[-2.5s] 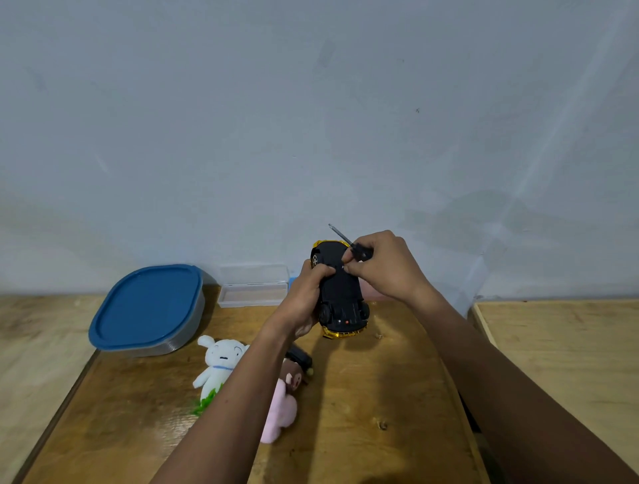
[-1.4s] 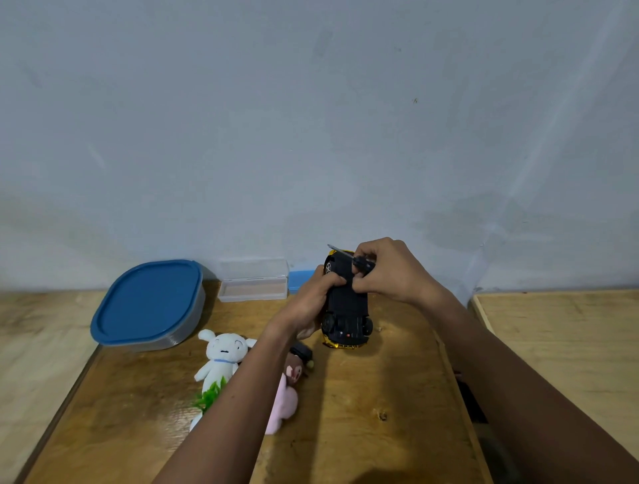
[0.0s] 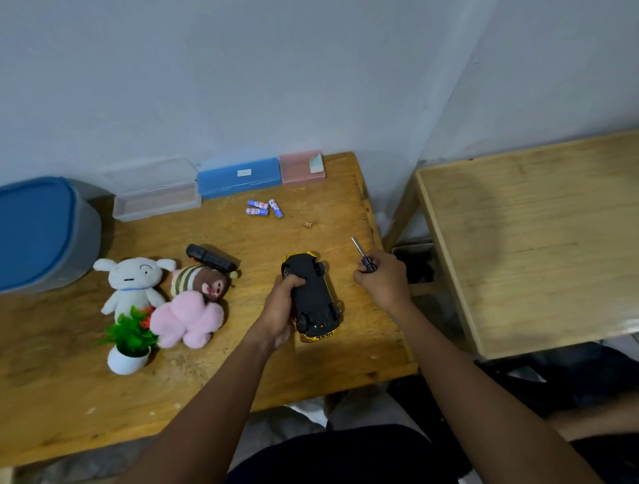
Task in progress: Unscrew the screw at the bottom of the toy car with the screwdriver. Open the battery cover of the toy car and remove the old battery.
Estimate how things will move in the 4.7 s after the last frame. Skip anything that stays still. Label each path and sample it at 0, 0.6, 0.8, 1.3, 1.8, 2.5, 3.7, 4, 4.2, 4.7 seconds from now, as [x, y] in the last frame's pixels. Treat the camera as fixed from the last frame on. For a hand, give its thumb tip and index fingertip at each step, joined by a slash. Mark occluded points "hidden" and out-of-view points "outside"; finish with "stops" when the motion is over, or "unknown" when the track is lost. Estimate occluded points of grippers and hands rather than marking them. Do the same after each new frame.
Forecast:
black and yellow toy car: [310, 296] [304, 301] [303, 304] [302, 300] [285, 287] [243, 256] [248, 276] [251, 256] [248, 249] [249, 242]
black-handled screwdriver: [367, 261] [364, 270] [364, 273] [362, 275] [354, 281] stops
black battery cover: [312, 294] [312, 294] [312, 294] [312, 294] [281, 284] [241, 250] [271, 274] [273, 277] [274, 280] [277, 288]
blue and white battery: hidden hidden hidden hidden hidden hidden [158, 268] [158, 268] [158, 268] [180, 256]
left hand: [302, 282]/[305, 275] [295, 286]/[299, 279] [290, 288]/[298, 282] [291, 284]/[308, 285] [258, 259]/[288, 257] [225, 236]/[250, 238] [233, 264]/[255, 261] [234, 241]/[250, 237] [233, 236]/[238, 225] [233, 224]/[238, 215]
right hand: [358, 274]/[359, 270] [359, 274]/[360, 278] [356, 277]/[358, 283] [351, 281]/[359, 279] [276, 274]/[277, 258] [250, 253]/[232, 235] [276, 254]/[271, 240] [259, 239]/[256, 220] [254, 231]/[254, 209] [258, 224]/[265, 204]

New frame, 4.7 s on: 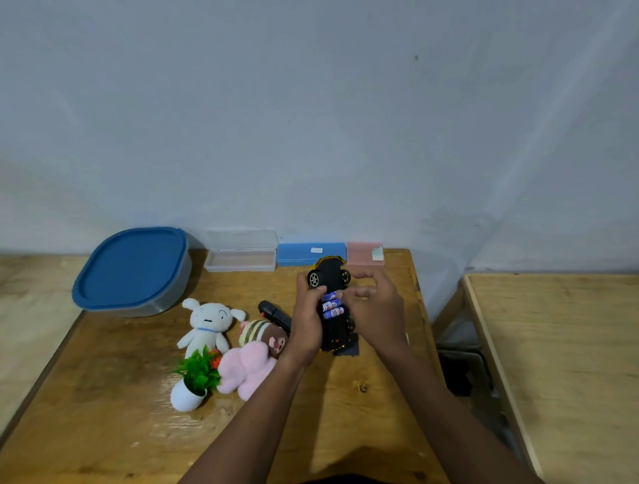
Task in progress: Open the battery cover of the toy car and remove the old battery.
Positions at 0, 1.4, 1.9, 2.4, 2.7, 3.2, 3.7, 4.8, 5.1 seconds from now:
black and yellow toy car: [332, 304] [323, 310] [326, 319] [323, 320] [322, 317] [317, 318] [318, 318] [305, 343] [318, 356]
blue and white battery: [330, 296] hidden hidden hidden [357, 332] hidden hidden hidden hidden
blue and white battery: [332, 304] [322, 311] [333, 324] [325, 312] [353, 320] [350, 327] [350, 325] [334, 352] [330, 359]
blue and white battery: [333, 312] [333, 312] [333, 312] [333, 312] [333, 312] [333, 312] [321, 332] [292, 329] [333, 344]
left hand: [325, 287]/[326, 281] [309, 281]/[322, 289] [314, 287]/[333, 295] [297, 285]/[332, 289] [307, 292]/[341, 301] [312, 306]/[311, 300] [312, 306]/[308, 300] [300, 317]/[293, 317] [311, 333]/[309, 332]
right hand: [342, 291]/[351, 276] [323, 309]/[322, 305] [319, 315]/[318, 313] [323, 305]/[321, 303] [343, 298]/[341, 308] [334, 313]/[329, 314] [333, 318]/[331, 313] [339, 319]/[333, 313] [359, 335]/[351, 334]

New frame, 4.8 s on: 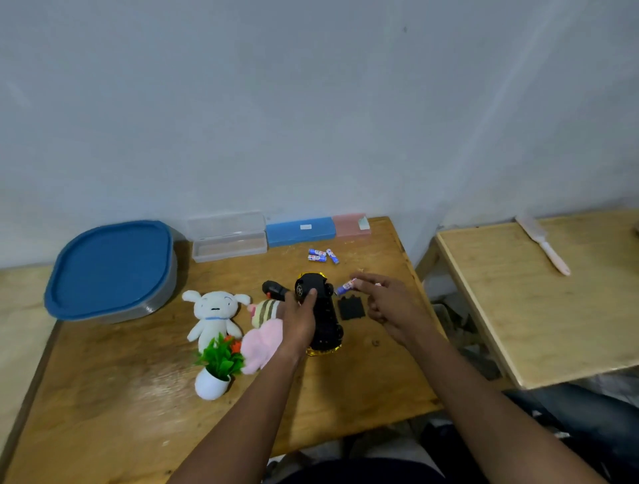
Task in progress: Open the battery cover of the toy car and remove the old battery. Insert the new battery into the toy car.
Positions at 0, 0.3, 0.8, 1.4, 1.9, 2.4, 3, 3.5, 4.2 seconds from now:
black and yellow toy car: [321, 312] [333, 323] [339, 331] stops
blue and white battery: [346, 287] [378, 300] hidden hidden hidden hidden [365, 208] [371, 196] [371, 196]
left hand: [314, 288]/[302, 291] [324, 302]/[319, 303] [343, 271]/[329, 254] [346, 235]/[341, 231] [346, 237]/[336, 229] [343, 242]/[345, 243] [347, 243]/[348, 241] [347, 240]/[337, 229] [349, 234]/[341, 229]
right hand: [357, 282]/[350, 278] [373, 295]/[366, 295] [360, 248]/[358, 253] [359, 231]/[357, 232] [359, 229]/[356, 228] [356, 214]/[355, 212] [355, 227]/[356, 227] [363, 233]/[361, 223] [368, 240]/[358, 222]

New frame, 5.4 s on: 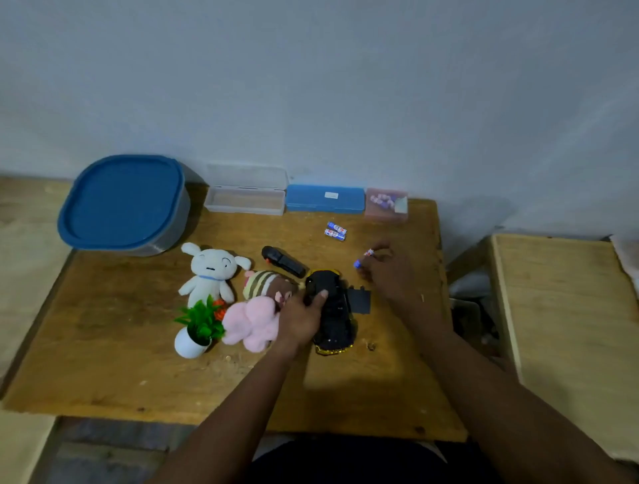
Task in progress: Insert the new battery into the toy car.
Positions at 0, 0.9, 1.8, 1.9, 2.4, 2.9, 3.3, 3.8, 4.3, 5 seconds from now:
black and yellow toy car: [330, 311] [295, 269] [287, 269] [286, 271] [291, 264] [292, 254] [293, 259] [304, 265] [296, 264] [302, 256]
blue and white battery: [363, 258] [302, 280] [295, 279] [294, 281] [301, 257] stops
blue and white battery: [334, 234] [334, 234] [334, 234] [334, 234] [334, 234] [328, 232] [330, 238] [336, 251] [308, 264] [311, 256]
left hand: [326, 288]/[321, 292] [278, 249]/[307, 248] [273, 249]/[300, 247] [275, 252]/[300, 249] [279, 243]/[290, 244] [276, 238]/[296, 240] [277, 242]/[297, 242] [290, 244]/[319, 248] [288, 240]/[317, 244] [293, 240]/[304, 233]
right hand: [362, 260]/[368, 253] [308, 276]/[312, 269] [306, 277]/[316, 266] [304, 280]/[315, 269] [324, 242]/[321, 238] [329, 233]/[328, 226] [329, 237]/[330, 241] [343, 245]/[345, 239] [305, 269]/[304, 256] [301, 258]/[330, 234]

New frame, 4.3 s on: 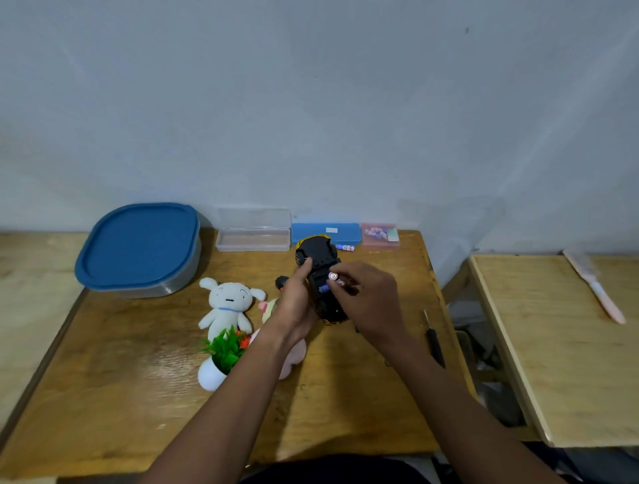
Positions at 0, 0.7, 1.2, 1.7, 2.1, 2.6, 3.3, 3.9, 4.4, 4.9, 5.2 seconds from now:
black and yellow toy car: [323, 278] [325, 273] [323, 267] [317, 270] [313, 272] [303, 280] [312, 272] [333, 266] [334, 263] [334, 267] [334, 271]
blue and white battery: [334, 276] [332, 272] [324, 263] stops
blue and white battery: [344, 247] [344, 247] [344, 247] [344, 247] [342, 244] [333, 243] [333, 243] [334, 254] [338, 253] [336, 255] [360, 318]
left hand: [311, 261]/[334, 264] [314, 261]/[320, 257] [308, 253]/[321, 256] [317, 269]/[314, 260] [313, 270]/[311, 259] [303, 277]/[299, 267] [311, 274]/[316, 262] [331, 267]/[339, 250] [332, 255]/[345, 251] [328, 255]/[340, 249] [329, 262]/[338, 252]
right hand: [333, 281]/[331, 269] [325, 274]/[347, 253] [340, 247]/[344, 250] [341, 243]/[349, 244] [343, 244]/[348, 251] [320, 242]/[337, 245] [330, 244]/[331, 241] [342, 255]/[337, 245] [345, 254]/[340, 242] [353, 259]/[339, 241] [355, 264]/[352, 249]

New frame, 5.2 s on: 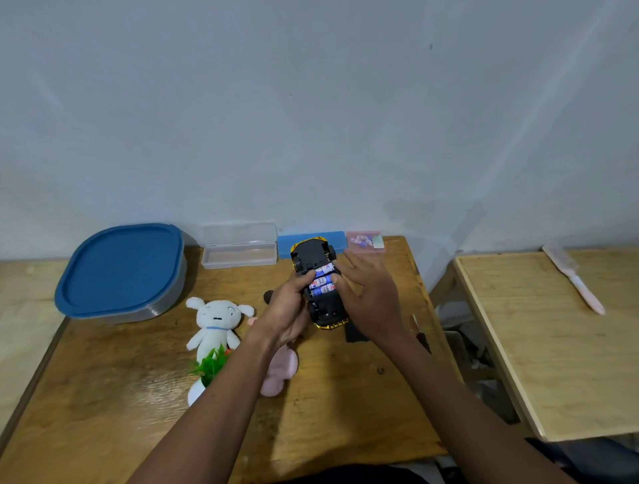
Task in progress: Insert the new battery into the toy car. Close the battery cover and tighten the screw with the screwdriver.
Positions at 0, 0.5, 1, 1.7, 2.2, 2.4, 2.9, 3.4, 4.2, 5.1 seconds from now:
black and yellow toy car: [321, 282] [325, 300] [355, 333] [333, 347] [344, 339] [353, 334] [363, 323] [376, 322] [375, 324] [383, 339]
black battery cover: [355, 333] hidden hidden [359, 330] [363, 319] [359, 324] [363, 319] [377, 318] [376, 321] [384, 337]
left hand: [315, 274]/[324, 264] [330, 290]/[331, 281] [355, 322]/[353, 316] [332, 339]/[345, 344] [340, 323]/[355, 329] [345, 312]/[366, 317] [354, 300]/[370, 302] [367, 299]/[382, 302] [371, 304]/[376, 305] [379, 325]/[377, 320]
right hand: [340, 275]/[336, 260] [339, 295]/[343, 290] [383, 325]/[378, 319] [361, 340]/[363, 317] [379, 320]/[377, 306] [375, 319]/[367, 305] [385, 311]/[378, 304] [396, 309]/[391, 303] [390, 313]/[387, 303] [414, 336]/[414, 330]

